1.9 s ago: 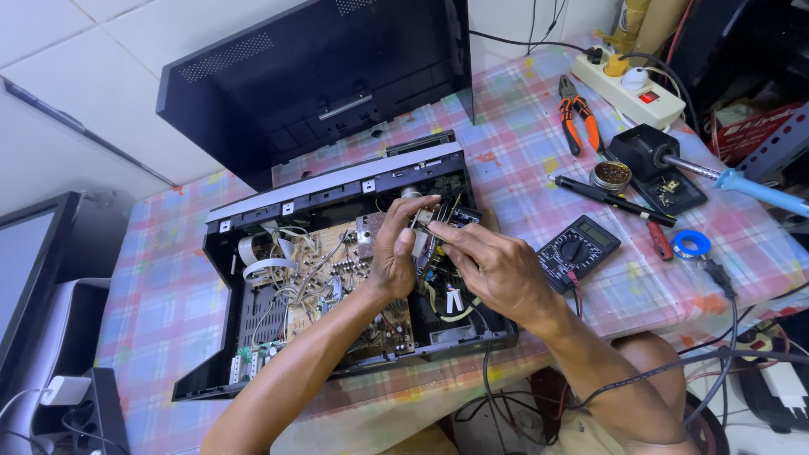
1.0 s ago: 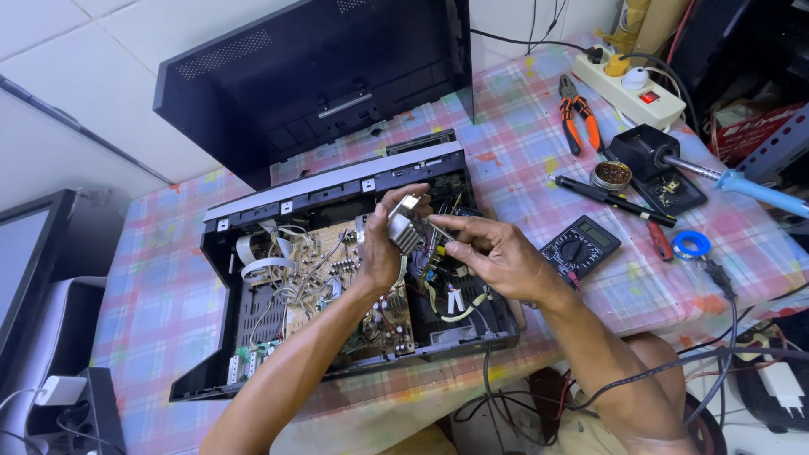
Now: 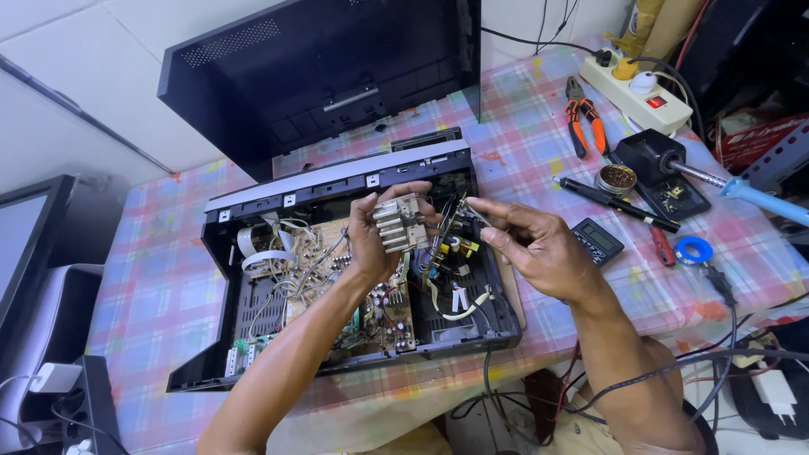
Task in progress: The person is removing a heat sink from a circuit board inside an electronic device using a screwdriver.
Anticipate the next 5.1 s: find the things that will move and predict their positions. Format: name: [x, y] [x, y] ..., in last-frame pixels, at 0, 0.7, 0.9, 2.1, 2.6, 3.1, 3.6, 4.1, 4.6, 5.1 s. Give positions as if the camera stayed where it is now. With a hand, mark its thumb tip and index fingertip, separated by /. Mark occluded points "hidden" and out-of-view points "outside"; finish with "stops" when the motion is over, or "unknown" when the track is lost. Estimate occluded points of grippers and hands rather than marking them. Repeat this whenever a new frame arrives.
finned aluminum heat sink: [399, 224] [406, 228] [407, 229] [411, 232] [413, 233] [415, 234] [417, 236] stops
clear-handled screwdriver with red collar: [482, 219] [533, 201] [547, 200] [549, 209] [552, 207] [551, 207] [547, 207] [546, 209] [625, 263] hidden
small metal screw: [463, 202] [509, 183] [524, 186] [535, 208] [539, 207] [538, 208] [533, 209] [533, 211] stops
left hand: [371, 194]/[426, 183] [383, 199]/[434, 187] [385, 201]/[436, 188] [390, 205]/[439, 193] [393, 205]/[442, 194] [395, 207]/[445, 196] [400, 208]/[448, 208] [404, 209]/[449, 211] stops
right hand: [487, 236]/[476, 204] [525, 206]/[511, 176] [542, 205]/[525, 181] [559, 215]/[536, 200] [561, 214]/[540, 199] [562, 215]/[541, 199] [559, 216]/[535, 201] [553, 216]/[533, 202] [550, 219]/[535, 207] [557, 211]/[544, 196]

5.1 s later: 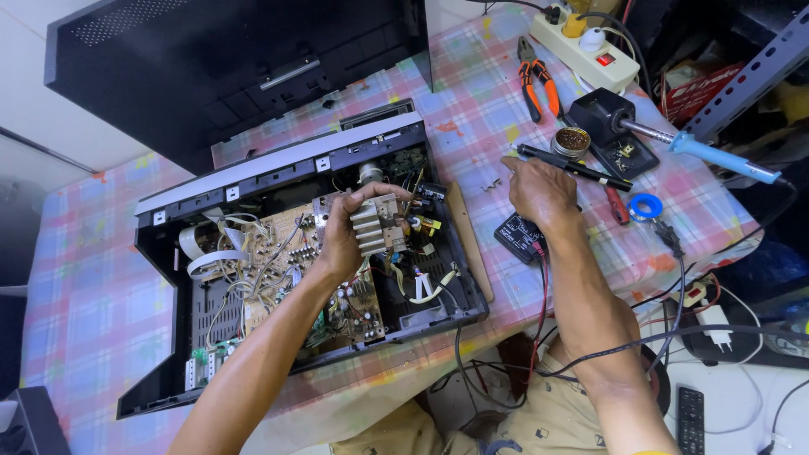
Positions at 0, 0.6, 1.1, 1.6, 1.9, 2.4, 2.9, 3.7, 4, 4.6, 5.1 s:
small metal screw: [488, 187] [488, 187] [488, 187] [488, 187] [488, 187] [488, 187] [488, 187] [450, 188] [419, 212] [406, 221] [404, 224]
left hand: [359, 196]/[407, 193] [354, 197]/[402, 185] [368, 204]/[406, 200] [373, 207]/[407, 201] [357, 195]/[393, 190] [352, 195]/[394, 188] [353, 191]/[394, 184] [359, 194]/[403, 190] [365, 198]/[410, 196] [367, 200]/[414, 198] [372, 199]/[417, 195]
right hand: [517, 179]/[503, 165] [496, 161]/[503, 132] [400, 228]/[396, 224] [400, 229]/[401, 230] [418, 217]/[418, 212] [525, 175]/[520, 171] [504, 187]/[499, 182] [467, 186]/[457, 181] [435, 213]/[424, 212] [414, 224]/[406, 220] [416, 228]/[402, 224]

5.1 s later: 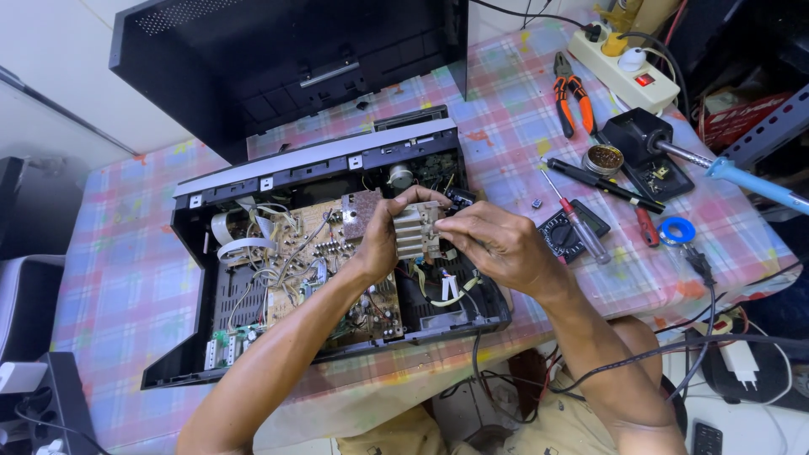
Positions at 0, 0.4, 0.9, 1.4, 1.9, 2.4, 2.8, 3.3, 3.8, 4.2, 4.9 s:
finned aluminum heat sink: [416, 233] [420, 233] [422, 235] [424, 233] [426, 229] [424, 215] [426, 212] [437, 218] [437, 216] [435, 213] [426, 211]
left hand: [403, 200]/[446, 200] [409, 205]/[449, 204] [417, 209]/[452, 207] [419, 210]/[452, 208] [417, 207]/[451, 205] [408, 184]/[444, 189] [408, 186]/[443, 187] [418, 201]/[452, 206] [458, 238]/[457, 189] [450, 232]/[449, 198] [441, 219]/[438, 205]
right hand: [446, 231]/[433, 226] [451, 232]/[433, 230] [456, 236]/[435, 234] [459, 239]/[438, 237] [461, 241]/[441, 236] [465, 231]/[446, 226] [463, 227]/[446, 223] [461, 219]/[447, 216] [456, 221]/[452, 220] [452, 221]/[444, 221] [491, 204]/[480, 199]

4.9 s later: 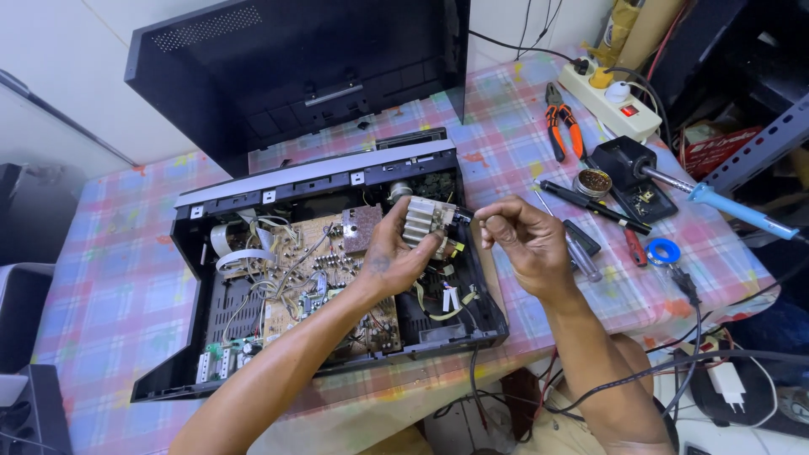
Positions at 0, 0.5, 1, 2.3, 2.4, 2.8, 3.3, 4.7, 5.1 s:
left hand: [442, 234]/[439, 220] [447, 237]/[443, 221] [442, 232]/[441, 215] [439, 232]/[442, 206] [441, 232]/[443, 204] [443, 233]/[445, 204] [440, 234]/[440, 208] [446, 254]/[444, 201] [438, 242]/[439, 201]
right hand: [490, 220]/[479, 215] [464, 236]/[441, 224] [460, 234]/[442, 220] [459, 235]/[439, 222] [460, 235]/[438, 221] [460, 236]/[439, 226] [460, 233]/[439, 228] [449, 236]/[448, 230] [452, 239]/[449, 233]

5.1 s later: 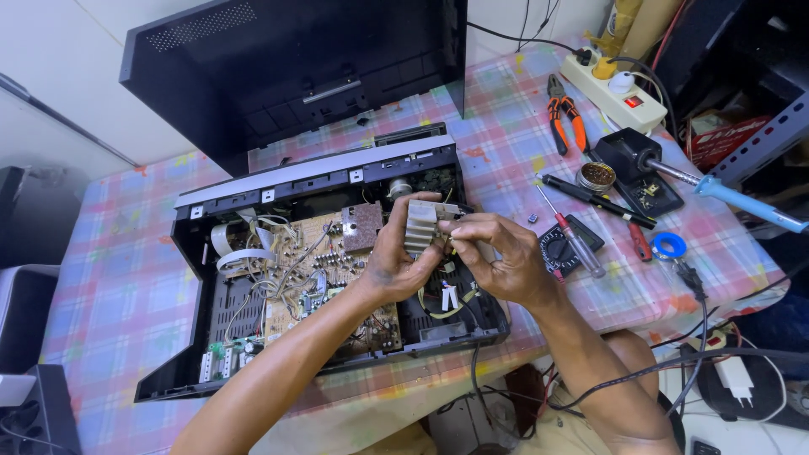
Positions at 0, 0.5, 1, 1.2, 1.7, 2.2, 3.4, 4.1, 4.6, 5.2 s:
finned aluminum heat sink: [426, 226] [425, 227] [423, 229] [422, 227] [426, 227] [429, 229] [431, 226] [403, 208] stops
clear-handled screwdriver with red collar: [571, 235] [571, 235] [571, 235] [571, 235] [571, 235] [571, 235] [571, 235] [574, 236] [588, 211] [447, 216]
left hand: [437, 241]/[438, 199] [434, 240]/[435, 200] [435, 239]/[436, 202] [432, 237]/[434, 203] [434, 238]/[436, 202] [435, 241]/[440, 205] [437, 238]/[442, 205] [413, 219]/[415, 186] [406, 217]/[409, 181] [409, 220]/[409, 190]
right hand: [450, 238]/[447, 233] [445, 243]/[444, 236] [446, 242]/[445, 233] [446, 238]/[447, 229] [447, 231]/[449, 225] [446, 230]/[448, 227] [557, 199]/[556, 180] [569, 266]/[582, 238] [589, 218]/[605, 195] [447, 233]/[432, 206]

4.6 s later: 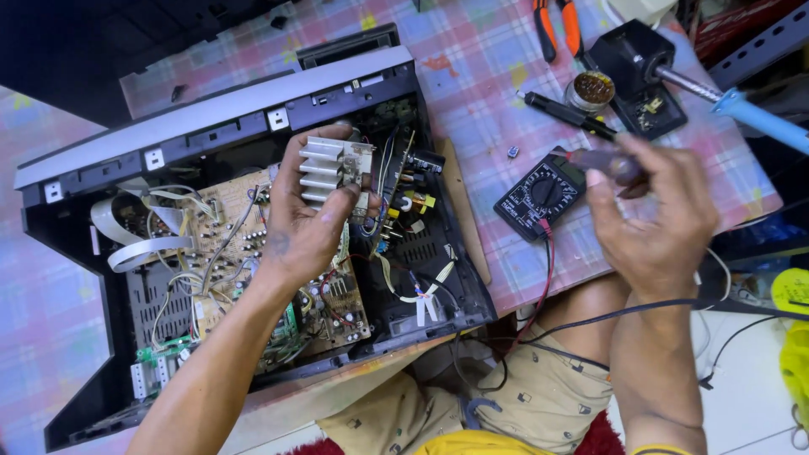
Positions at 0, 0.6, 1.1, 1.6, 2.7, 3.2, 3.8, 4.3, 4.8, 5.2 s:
finned aluminum heat sink: [335, 173] [340, 182] [340, 184] [352, 191] [411, 255] [412, 255] [412, 255] [412, 256] [412, 254] [406, 245]
clear-handled screwdriver with red collar: [599, 163] [410, 194] [404, 194] [447, 184] [602, 222] [584, 236] [588, 235] [586, 238] [562, 238] [563, 226]
left hand: [351, 188]/[348, 135] [356, 194]/[350, 148] [355, 195]/[351, 150] [367, 201]/[366, 159] [415, 284]/[450, 207] [416, 284]/[451, 217] [417, 284]/[452, 220] [416, 288]/[453, 220] [416, 286]/[450, 215] [412, 273]/[444, 203]
right hand: [598, 170]/[623, 137] [412, 218]/[386, 180] [413, 216]/[390, 182] [448, 207]/[429, 169] [644, 240]/[651, 164] [613, 265]/[618, 178] [615, 259]/[624, 179] [613, 268]/[619, 183] [564, 268]/[557, 191] [517, 238]/[678, 171]

